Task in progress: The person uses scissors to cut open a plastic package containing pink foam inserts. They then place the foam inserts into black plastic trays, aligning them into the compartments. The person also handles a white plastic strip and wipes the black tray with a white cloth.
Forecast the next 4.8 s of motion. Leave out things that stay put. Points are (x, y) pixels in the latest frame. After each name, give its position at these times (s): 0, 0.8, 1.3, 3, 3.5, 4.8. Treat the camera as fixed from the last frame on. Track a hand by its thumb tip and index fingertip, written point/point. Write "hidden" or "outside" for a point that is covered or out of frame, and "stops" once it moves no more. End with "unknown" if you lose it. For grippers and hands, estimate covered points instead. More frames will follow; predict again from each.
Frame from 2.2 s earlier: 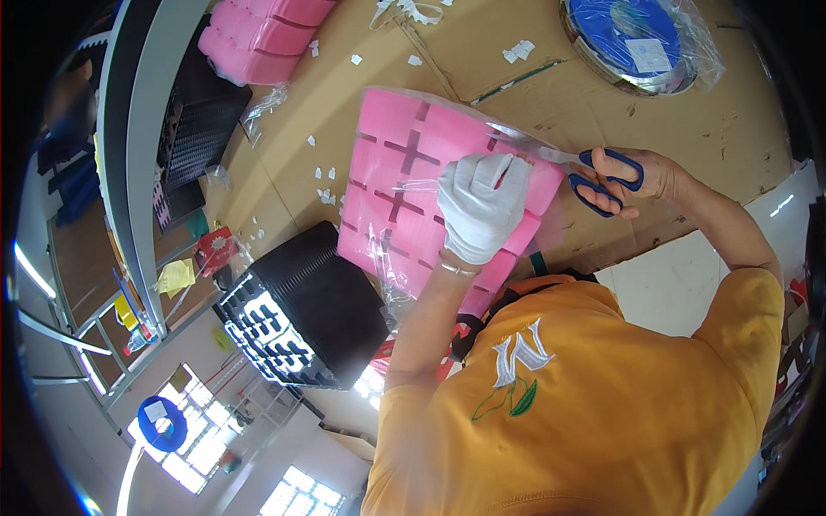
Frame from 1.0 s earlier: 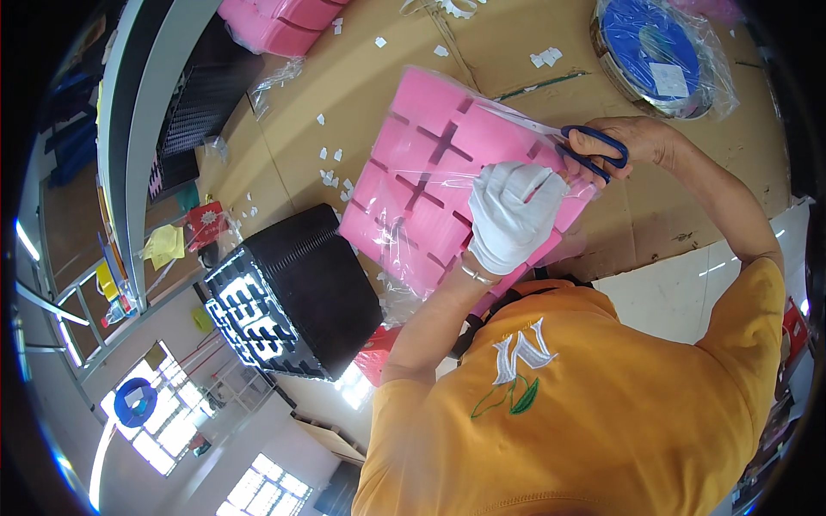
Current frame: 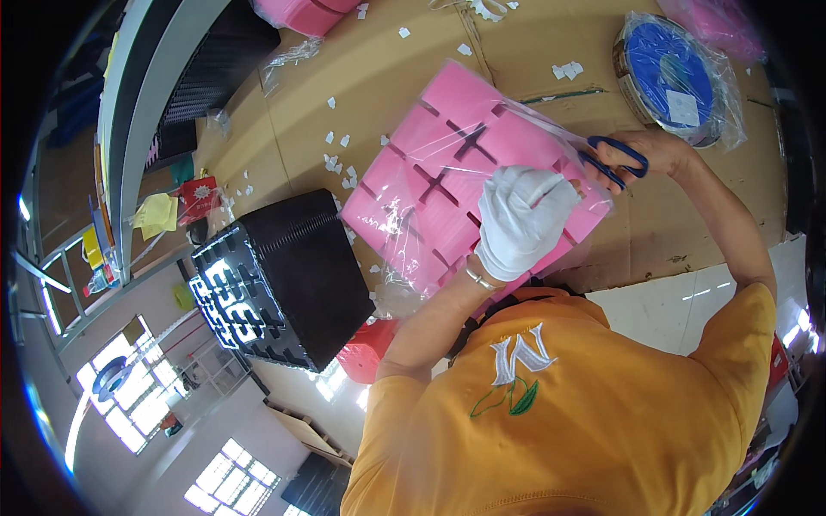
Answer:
blue-handled scissors: (577, 144) (615, 171) (581, 152) (639, 110) (590, 172) (570, 231)
stack of pink foam inserts: (470, 187) (480, 186) (475, 188) (475, 195) (467, 191) (431, 211)
clear plastic wrap piece: (458, 184) (464, 182) (464, 187) (443, 209) (448, 178) (448, 169)
left hand: (563, 199)/(569, 193) (531, 156)/(526, 146) (569, 206)/(578, 197) (436, 289)/(434, 281) (372, 234)/(384, 226) (497, 189)/(502, 183)
right hand: (594, 144)/(601, 182) (640, 177)/(626, 210) (606, 149)/(599, 194) (635, 131)/(636, 134) (577, 192)/(569, 186) (607, 245)/(564, 265)

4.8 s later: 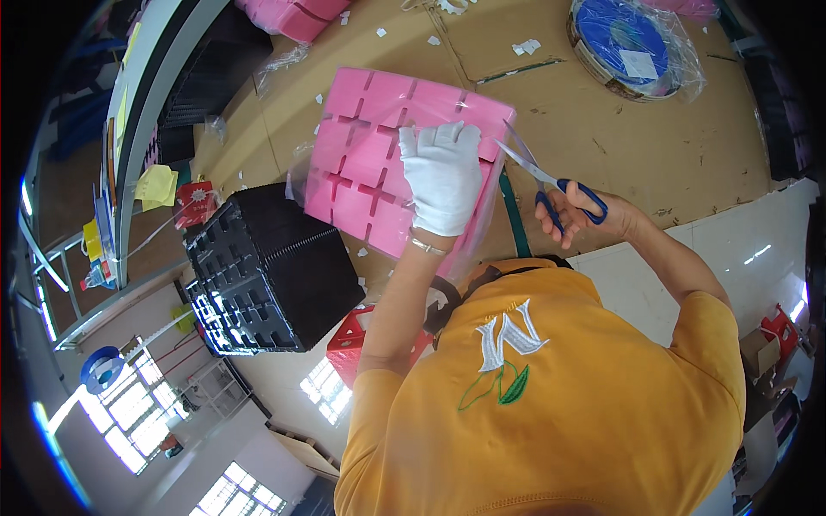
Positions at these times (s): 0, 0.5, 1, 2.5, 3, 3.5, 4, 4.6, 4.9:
blue-handled scissors: (542, 177) (528, 148) (524, 138) (487, 115) (451, 96) (419, 83) (451, 66) (539, 121) (531, 109)
stack of pink foam inserts: (407, 168) (407, 163) (405, 165) (406, 174) (407, 171) (417, 174) (432, 169) stops
clear plastic wrap piece: (419, 129) (409, 128) (399, 132) (397, 143) (381, 158) (375, 162) (388, 166) (414, 178) (418, 154)
left hand: (466, 144)/(470, 137) (465, 162)/(471, 148) (456, 168)/(464, 152) (472, 188)/(481, 172) (486, 189)/(489, 173) (480, 215)/(483, 205) (446, 248)/(447, 238) (403, 225)/(398, 211) (460, 224)/(463, 202)
right hand: (578, 178)/(544, 217) (555, 142)/(537, 189) (548, 136)/(547, 173) (495, 107)/(520, 146) (454, 87)/(485, 122) (429, 63)/(456, 101) (474, 49)/(481, 91) (566, 128)/(542, 164) (555, 108)/(546, 148)

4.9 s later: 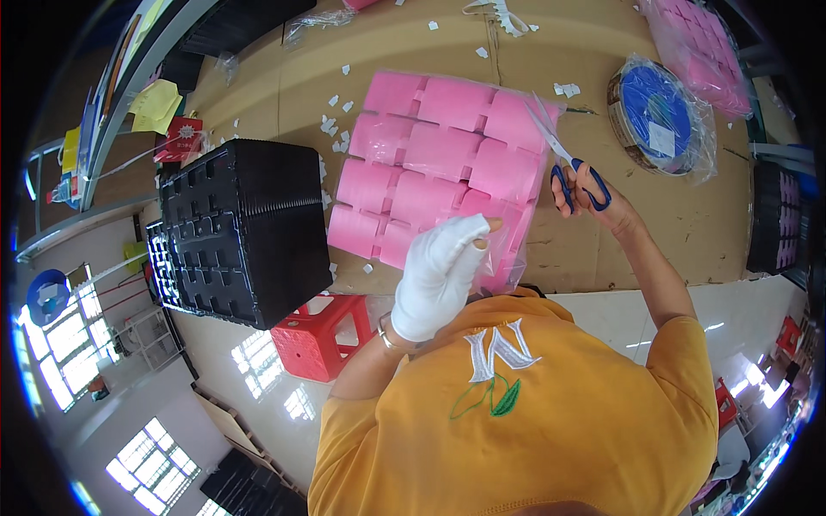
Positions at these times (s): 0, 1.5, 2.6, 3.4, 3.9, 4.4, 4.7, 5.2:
blue-handled scissors: (560, 151) (567, 131) (531, 103) (509, 84) (484, 77) (505, 62) (548, 74) (575, 161)
clear plastic wrap piece: (458, 161) (478, 134) (464, 146) (464, 139) (474, 137) (397, 33) (375, 28) (400, 36)
left hand: (479, 243)/(487, 223) (555, 185)/(541, 190) (548, 214)/(534, 219) (569, 220)/(559, 221) (588, 226)/(582, 221) (310, 5)/outside (392, 42)/(390, 42) (336, 155)/(344, 158)
right hand: (585, 158)/(560, 190) (593, 139)/(578, 159) (546, 101)/(555, 133) (518, 80)/(541, 111) (493, 71)/(519, 100) (521, 61)/(538, 87) (558, 82)/(569, 101) (557, 183)/(557, 173)

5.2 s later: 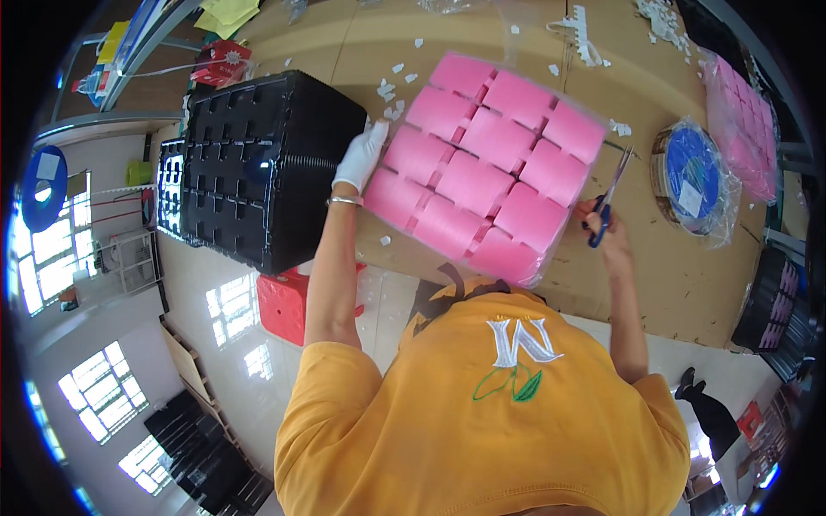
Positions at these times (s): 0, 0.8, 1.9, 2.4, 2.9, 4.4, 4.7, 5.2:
blue-handled scissors: (610, 193) (619, 146) hidden hidden hidden hidden hidden hidden
stack of pink foam inserts: (484, 168) (469, 146) (469, 146) (469, 146) (469, 146) (469, 146) (381, 32) (400, 32)
left hand: (388, 120)/(391, 127) (387, 218)/(371, 199) (395, 228)/(391, 212) (377, 244)/(372, 228) (386, 221)/(386, 209) (289, 8)/(287, 17) (321, 17)/(309, 27) (232, 91)/(228, 78)
right hand: (590, 209)/(590, 200) (586, 156)/(601, 158) unknown

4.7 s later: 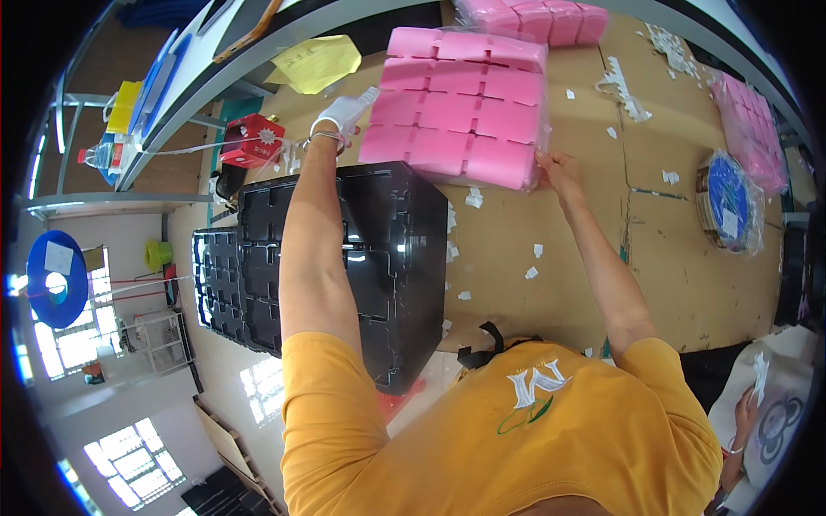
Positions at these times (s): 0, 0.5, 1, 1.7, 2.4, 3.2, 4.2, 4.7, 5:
stack of pink foam inserts: (458, 110) (471, 109) (460, 96) (421, 89) stops
white notched sticker strip: hidden hidden hidden hidden (184, 135) (185, 185) (206, 181) (206, 191) (204, 190)
small white sticker: hidden hidden hidden hidden hidden hidden (208, 218) (278, 199) (289, 192)
left hand: (380, 90)/(359, 101) (302, 179)/(289, 162) (254, 346)/(246, 336) (231, 261)/(222, 250) (195, 155)/(182, 148) (204, 219)/(203, 203) (228, 211)/(227, 200) (220, 210)/(222, 201) (215, 209)/(223, 200)
right hand: (538, 149)/(539, 162) (554, 121)/(548, 123) (536, 101)/(530, 94) (557, 86)/(562, 81) (508, 122)/(513, 97) (177, 55)/(178, 52) (219, 198)/(232, 200) (286, 189)/(287, 180) (295, 177)/(298, 167)

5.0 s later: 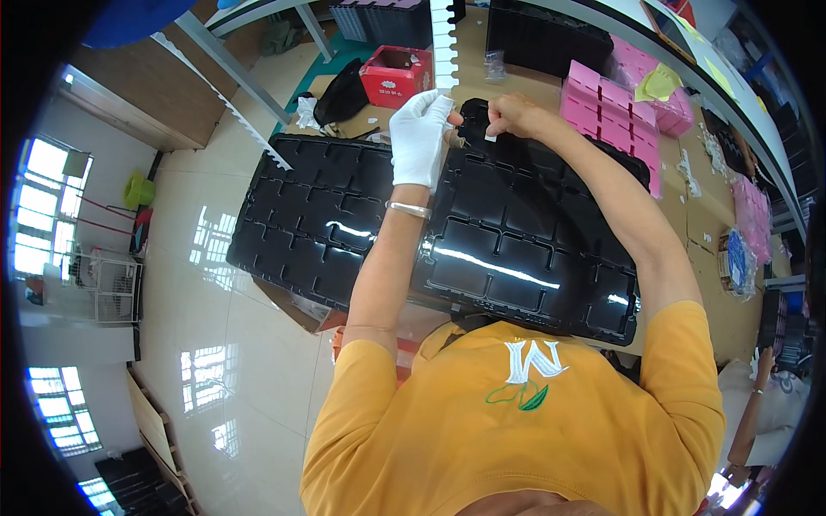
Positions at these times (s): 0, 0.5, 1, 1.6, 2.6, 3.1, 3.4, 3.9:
white notched sticker strip: (444, 67) (448, 55) (416, 89) (436, 56) (413, 37) (419, 42) (425, 41) (434, 44)
small white sticker: (445, 83) (448, 80) (468, 251) (462, 253) stops
left hand: (449, 94)/(454, 95) (450, 97)/(452, 92) (435, 82)/(439, 83) (438, 83)/(450, 90) (417, 69)/(424, 74) (420, 71)/(429, 78) (422, 69)/(434, 77) (436, 83)/(440, 74)
right hand: (492, 128)/(496, 121) (453, 77)/(462, 86) (474, 237)/(480, 232) (459, 71)/(465, 76) (626, 185)/(628, 175) (548, 106)/(550, 96) (438, 53)/(447, 58) (447, 99)/(433, 80)

